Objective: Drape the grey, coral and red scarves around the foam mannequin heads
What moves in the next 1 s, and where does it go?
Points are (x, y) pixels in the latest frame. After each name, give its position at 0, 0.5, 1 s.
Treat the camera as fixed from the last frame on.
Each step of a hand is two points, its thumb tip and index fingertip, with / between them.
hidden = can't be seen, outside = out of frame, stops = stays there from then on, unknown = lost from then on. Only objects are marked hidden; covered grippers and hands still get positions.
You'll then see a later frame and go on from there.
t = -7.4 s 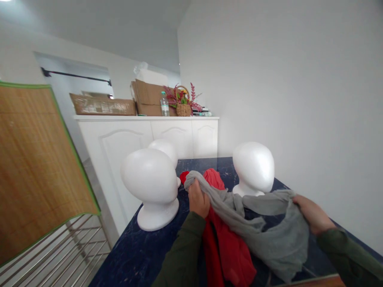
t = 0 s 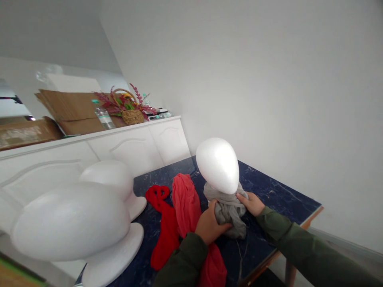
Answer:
right hand: (236, 193)/(236, 198) (242, 185)/(239, 188) (242, 187)/(242, 187)

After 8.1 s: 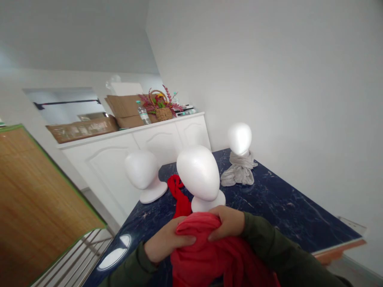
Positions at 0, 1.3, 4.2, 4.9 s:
coral scarf: (209, 251) (163, 238) (198, 215) (202, 215)
left hand: (197, 242)/(206, 220) (119, 188)/(131, 178) (204, 220)/(205, 206) (190, 212)/(192, 204)
right hand: (212, 241)/(201, 230) outside/(210, 285) (205, 217)/(205, 212) (212, 210)/(221, 200)

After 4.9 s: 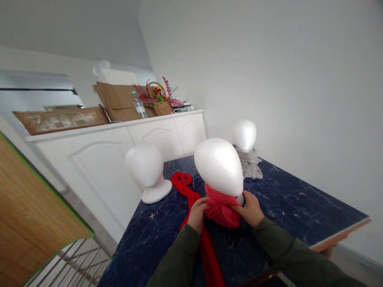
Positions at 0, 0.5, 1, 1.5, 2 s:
white foam mannequin head: (219, 170) (223, 165) (274, 144) (267, 146) (269, 146)
coral scarf: (223, 209) (232, 207) (273, 174) (263, 171) (263, 171)
red scarf: (191, 201) (191, 201) (194, 196) (195, 198) (210, 194)
left hand: (209, 207)/(210, 199) (216, 208)/(217, 191) (206, 202)/(200, 191) (194, 206)/(195, 197) (210, 208)/(212, 196)
right hand: (231, 204)/(237, 194) (242, 198)/(245, 186) (282, 176)/(288, 172) (269, 173)/(276, 171) (248, 187)/(246, 182)

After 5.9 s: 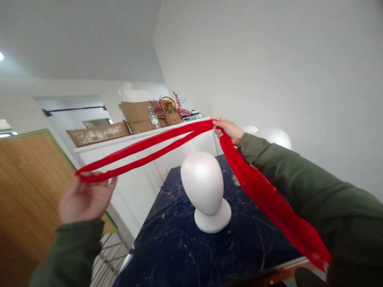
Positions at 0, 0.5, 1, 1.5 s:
red scarf: (226, 145) (236, 200) (231, 222) (214, 226)
left hand: (84, 178)/(100, 172) (179, 216)/(185, 220) (225, 230)/(227, 220) (222, 226)/(224, 217)
right hand: (213, 123)/(209, 122) (231, 188)/(230, 183) (232, 223)/(231, 212) (218, 238)/(221, 223)

